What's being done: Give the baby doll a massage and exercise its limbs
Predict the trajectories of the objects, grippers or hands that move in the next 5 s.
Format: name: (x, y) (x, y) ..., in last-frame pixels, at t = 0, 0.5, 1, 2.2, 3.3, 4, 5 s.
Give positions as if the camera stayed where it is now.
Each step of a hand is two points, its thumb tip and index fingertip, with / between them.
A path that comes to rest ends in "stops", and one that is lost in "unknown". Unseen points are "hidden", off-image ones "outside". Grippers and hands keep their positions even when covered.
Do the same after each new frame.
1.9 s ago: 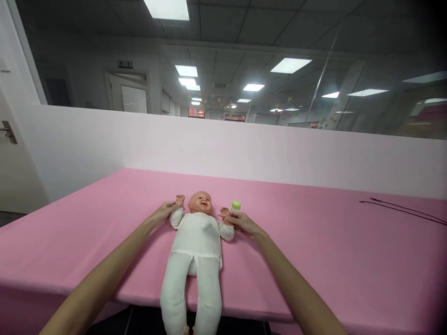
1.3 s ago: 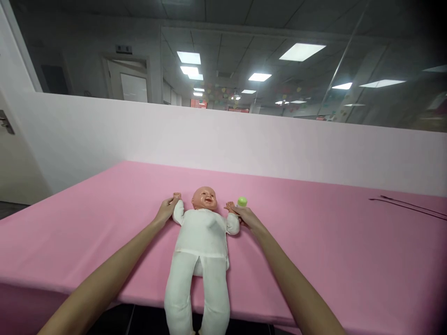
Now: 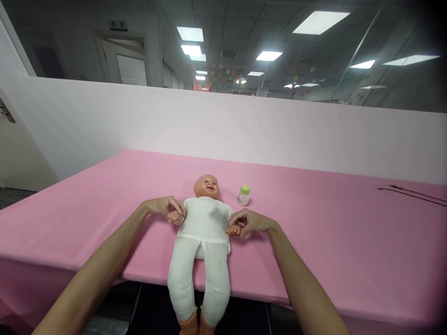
baby doll in white clothes: (204, 230) (204, 230) (205, 229) (203, 230) (202, 217) (204, 221) (206, 222)
left hand: (174, 222)/(179, 218) (183, 186)/(177, 199) (172, 226)/(179, 218) (177, 191)/(178, 190) (185, 201)/(191, 199) (200, 238)/(191, 225) (243, 176)/(252, 190)
right hand: (240, 237)/(231, 227) (233, 197)/(229, 200) (240, 238)/(230, 228) (253, 199)/(251, 204) (227, 207)/(224, 203) (230, 208)/(224, 206) (243, 199)/(244, 187)

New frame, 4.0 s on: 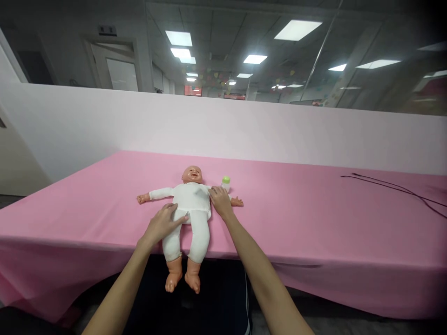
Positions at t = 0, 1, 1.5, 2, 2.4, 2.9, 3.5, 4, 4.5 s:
left hand: (186, 215)/(180, 208) (222, 167)/(231, 179) unknown
right hand: (213, 195)/(208, 193) (223, 187)/(225, 177) (198, 179)/(199, 163) (190, 196)/(191, 181) (194, 196)/(197, 187) (191, 203)/(192, 191) (195, 215)/(197, 201) (203, 198)/(207, 191) (238, 204)/(240, 203)

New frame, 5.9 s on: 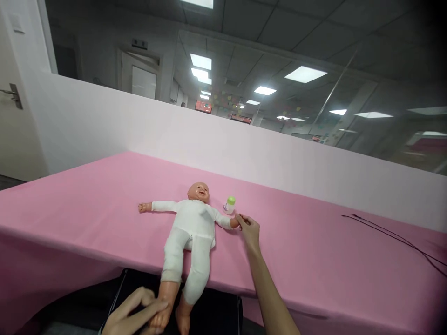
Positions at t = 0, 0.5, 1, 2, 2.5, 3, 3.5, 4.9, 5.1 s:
left hand: (162, 316)/(173, 299) (184, 219)/(183, 214) unknown
right hand: (237, 211)/(238, 216) (204, 214)/(205, 217) (238, 213)/(239, 217) (238, 209)/(238, 214) (226, 213)/(228, 218) (219, 208)/(222, 213) (234, 209)/(238, 217) (202, 224)/(207, 226) (218, 219)/(220, 223)

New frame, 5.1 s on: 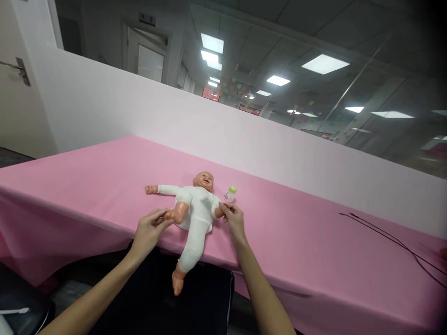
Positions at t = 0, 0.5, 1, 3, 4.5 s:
left hand: (173, 218)/(173, 211) (147, 281)/(154, 271) (156, 262)/(165, 254) (218, 181)/(228, 188) (157, 193)/(150, 194)
right hand: (220, 204)/(222, 208) (239, 208)/(242, 214) unknown

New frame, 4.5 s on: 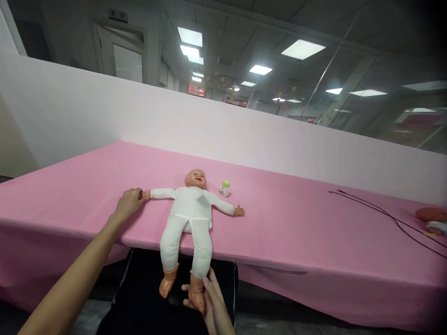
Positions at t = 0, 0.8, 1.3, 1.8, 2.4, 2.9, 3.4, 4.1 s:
left hand: (150, 197)/(143, 199) (182, 188)/(183, 183) (187, 186)/(184, 183) (159, 177)/(156, 182) (178, 185)/(177, 183) (188, 191)/(187, 188) (160, 179)/(158, 185) (160, 185)/(158, 179)
right hand: (206, 273)/(200, 260) (202, 250)/(202, 236) (207, 229)/(207, 218) (200, 312)/(196, 293) (208, 262)/(205, 244) (202, 240)/(200, 227) (204, 304)/(202, 287) (207, 304)/(202, 281)

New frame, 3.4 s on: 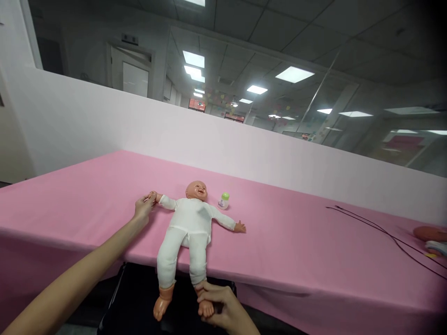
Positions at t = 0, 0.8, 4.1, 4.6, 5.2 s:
baby doll in white clothes: (191, 224) (190, 224) (190, 237) stops
left hand: (160, 191)/(157, 196) (159, 196)/(157, 191) (188, 213)/(189, 209) (178, 218)/(175, 225) (192, 223)/(191, 217)
right hand: (201, 332)/(198, 312) (203, 332)/(198, 305) (209, 208)/(205, 207) unknown

